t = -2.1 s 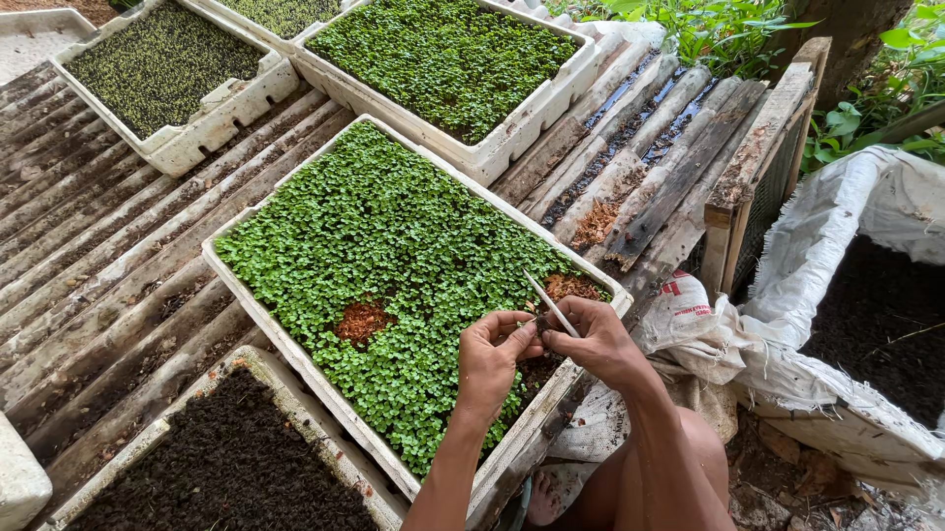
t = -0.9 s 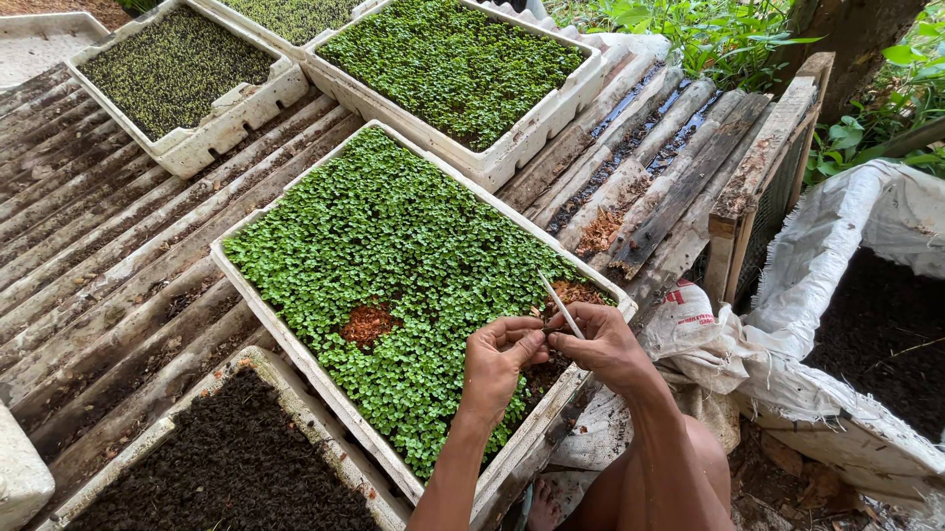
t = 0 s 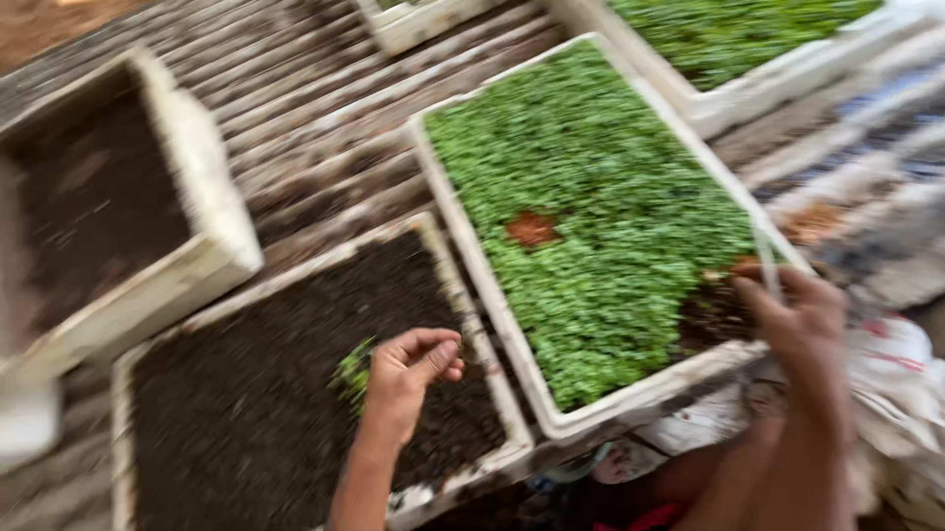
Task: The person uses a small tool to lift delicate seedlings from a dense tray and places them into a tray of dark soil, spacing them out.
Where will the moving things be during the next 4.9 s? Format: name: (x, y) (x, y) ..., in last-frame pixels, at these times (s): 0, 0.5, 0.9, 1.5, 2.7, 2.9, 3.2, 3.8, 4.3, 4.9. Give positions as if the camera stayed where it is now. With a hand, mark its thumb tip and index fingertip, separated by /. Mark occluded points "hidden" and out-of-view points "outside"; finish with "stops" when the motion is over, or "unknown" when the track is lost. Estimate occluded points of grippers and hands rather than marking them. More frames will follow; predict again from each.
white pointed stick tool: (765, 257) (737, 268) (744, 255) (743, 258) (753, 249) (765, 258) (750, 272) (749, 267) (740, 266) (770, 298)
left hand: (454, 345)/(458, 339) (295, 436)/(300, 411) outside outside outside outside (575, 379)/(550, 367) (677, 346)/(678, 310) (664, 341)/(657, 324) (659, 337)/(662, 321)
right hand: (739, 281)/(741, 272) (725, 302)/(722, 285) (715, 276)/(722, 283) (713, 276)/(723, 301) (727, 271)/(733, 297) (740, 283)/(746, 288) (730, 299)/(726, 295) (734, 284)/(729, 292) (729, 282)/(729, 299) (770, 318)/(766, 297)

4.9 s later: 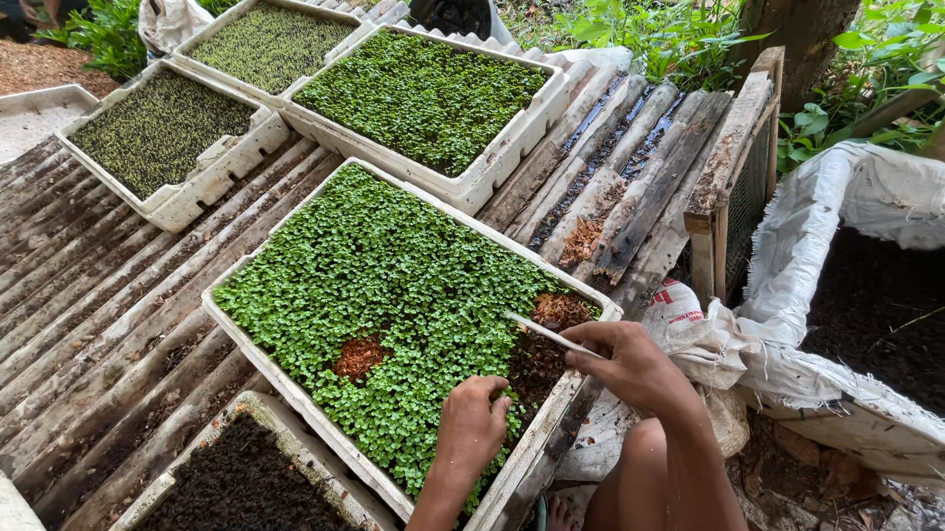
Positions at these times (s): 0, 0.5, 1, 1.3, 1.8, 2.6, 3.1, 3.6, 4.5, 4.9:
white pointed stick tool: (558, 339) (563, 372) (532, 391) (518, 405) (517, 427) (543, 402) (548, 389) (560, 386) (587, 332) (549, 335)
small clump of seedlings with soil: hidden hidden hidden hidden hidden hidden hidden hidden (522, 398) (532, 368)
left hand: (511, 405)/(508, 388) (499, 448)/(496, 427) (499, 448)/(493, 434) (490, 454)/(482, 443) (488, 460)/(480, 450) (514, 432)/(498, 403) (511, 433)/(496, 403) (516, 422)/(513, 387) (523, 412)/(521, 404) (525, 378)/(525, 369)
right hand: (563, 359)/(557, 338) (563, 369)/(564, 375) (515, 387)/(532, 401) (495, 418)/(518, 429) (495, 438)/(506, 439) (525, 407)/(534, 414) (534, 392)/(542, 396) (543, 388)/(555, 396) (614, 314)/(599, 321) (546, 365)/(538, 343)

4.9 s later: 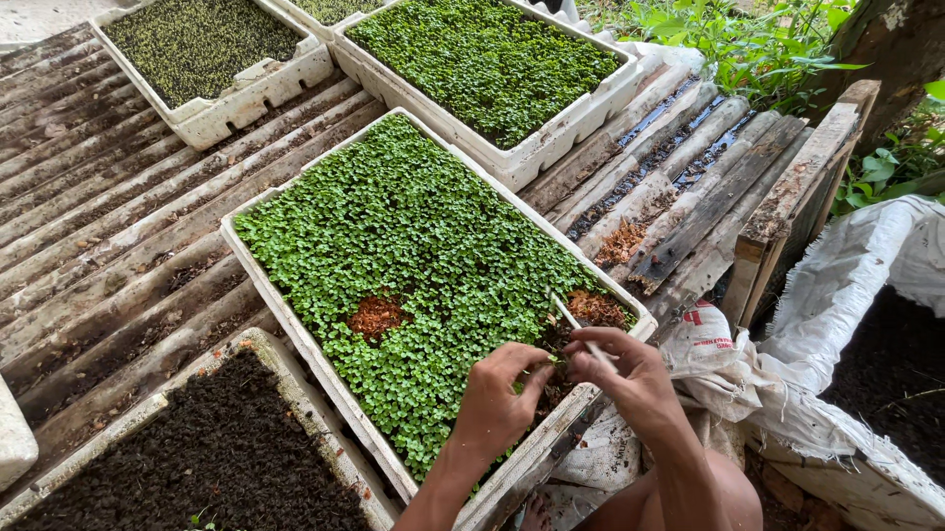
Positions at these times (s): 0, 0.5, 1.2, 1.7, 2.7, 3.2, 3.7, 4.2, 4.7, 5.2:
white pointed stick tool: (583, 333) (564, 331) (560, 327) (569, 327) (568, 342) stops
left hand: (551, 372)/(552, 363) (576, 380)/(576, 354) (565, 370)/(565, 355) (570, 371)/(570, 344) (562, 374)/(564, 351) (568, 371)/(570, 352) (565, 369)/(564, 355) (562, 367)/(562, 353) (561, 366)/(564, 361) (559, 367)/(556, 367)
right hand: (575, 363)/(569, 338) (577, 377)/(568, 355) (580, 367)/(566, 349) (574, 372)/(564, 343) (563, 376)/(561, 368) (567, 372)/(568, 367) (575, 359)/(560, 349) (565, 368)/(556, 353) (570, 362)/(562, 357) (568, 361)/(564, 361)

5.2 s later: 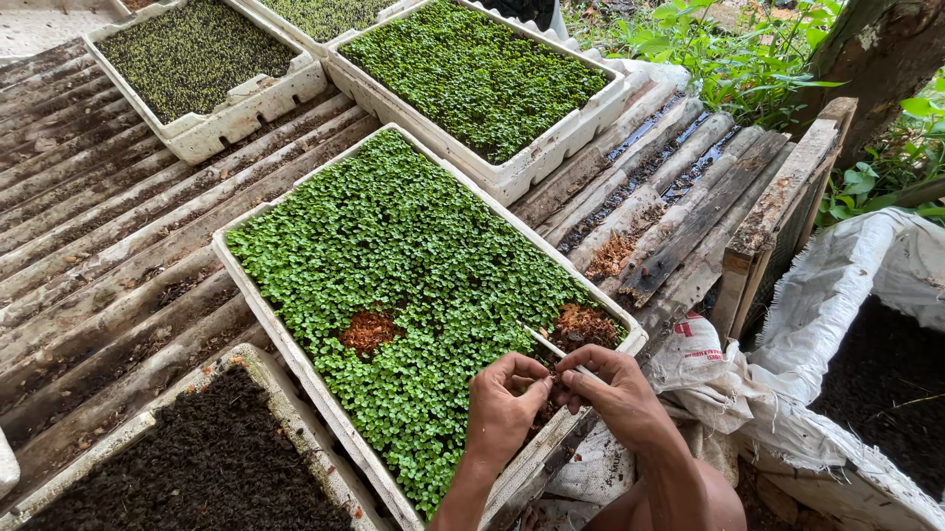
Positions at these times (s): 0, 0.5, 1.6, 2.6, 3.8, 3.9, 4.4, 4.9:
white pointed stick tool: (565, 357) (568, 348) (569, 356) (569, 349) (575, 335) (570, 342) (560, 347) (562, 332)
small clump of seedlings with soil: (557, 379) (556, 375) (563, 376) (551, 377) (530, 389) (529, 384) (537, 384) (485, 411)
left hand: (551, 381)/(548, 381) (548, 377)/(544, 372) (558, 378)/(557, 369) (543, 383)/(539, 369) (522, 393)/(520, 379) (522, 391)/(520, 377) (524, 393)/(520, 377) (477, 419)/(473, 405)
right hand: (560, 375)/(556, 375) (564, 372)/(556, 361) (566, 382)/(554, 362) (569, 383)/(552, 356) (567, 361)/(559, 358) (557, 372)/(554, 363) (558, 380)/(551, 369) (554, 356)/(546, 349)

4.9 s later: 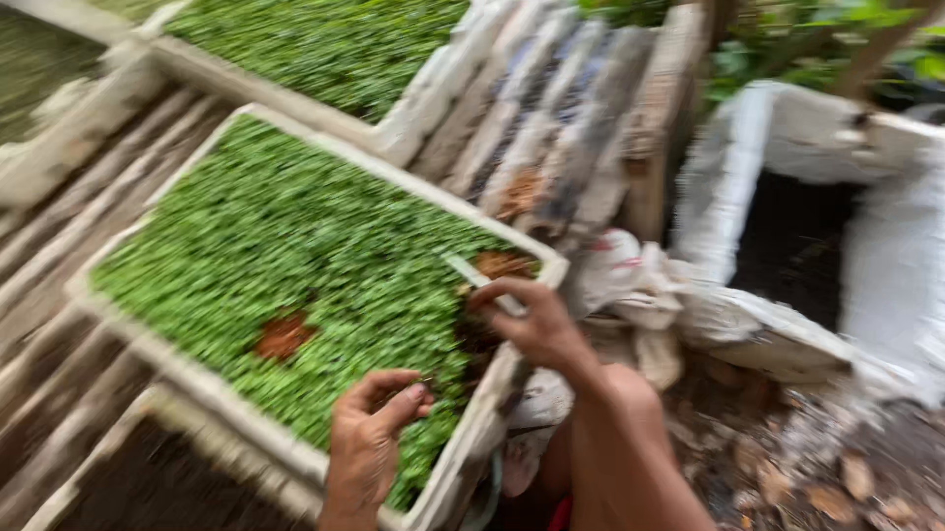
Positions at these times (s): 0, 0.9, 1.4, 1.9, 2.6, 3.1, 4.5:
white pointed stick tool: (484, 283) (479, 276) (447, 294) (411, 313) outside outside outside
left hand: (420, 392)/(414, 379) outside outside outside outside outside outside
right hand: (482, 310)/(472, 305) (463, 286)/(460, 267) unknown

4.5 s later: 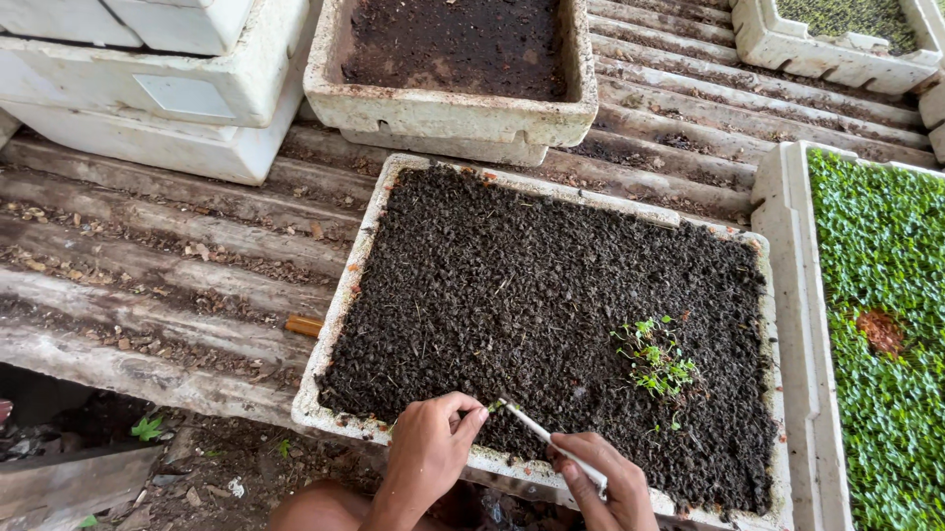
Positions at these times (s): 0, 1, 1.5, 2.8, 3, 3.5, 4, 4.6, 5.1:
white pointed stick tool: (554, 441) (507, 441) (513, 443) (393, 360) (377, 350) (364, 346) (356, 347) (343, 350) (357, 337)
thin green seedling: (492, 407) (450, 408) (445, 400) (331, 391) (327, 393) (319, 395) (317, 398) (312, 409) (342, 384)
left hand: (485, 411)/(481, 414) (443, 402)/(442, 402) (439, 397)/(439, 395) (331, 386)/(318, 393) (317, 393)/(318, 396) (310, 393)/(315, 396) (308, 392)/(314, 390) (309, 386)/(313, 377) (350, 398)/(338, 377)
right hand: (562, 465)/(548, 439) (519, 457)/(506, 437) (526, 461)/(511, 438) (409, 342)/(399, 359) (391, 322)/(384, 342) (367, 316)/(367, 335) (350, 335)/(360, 351) (327, 343)/(348, 364) (340, 328)/(360, 350)

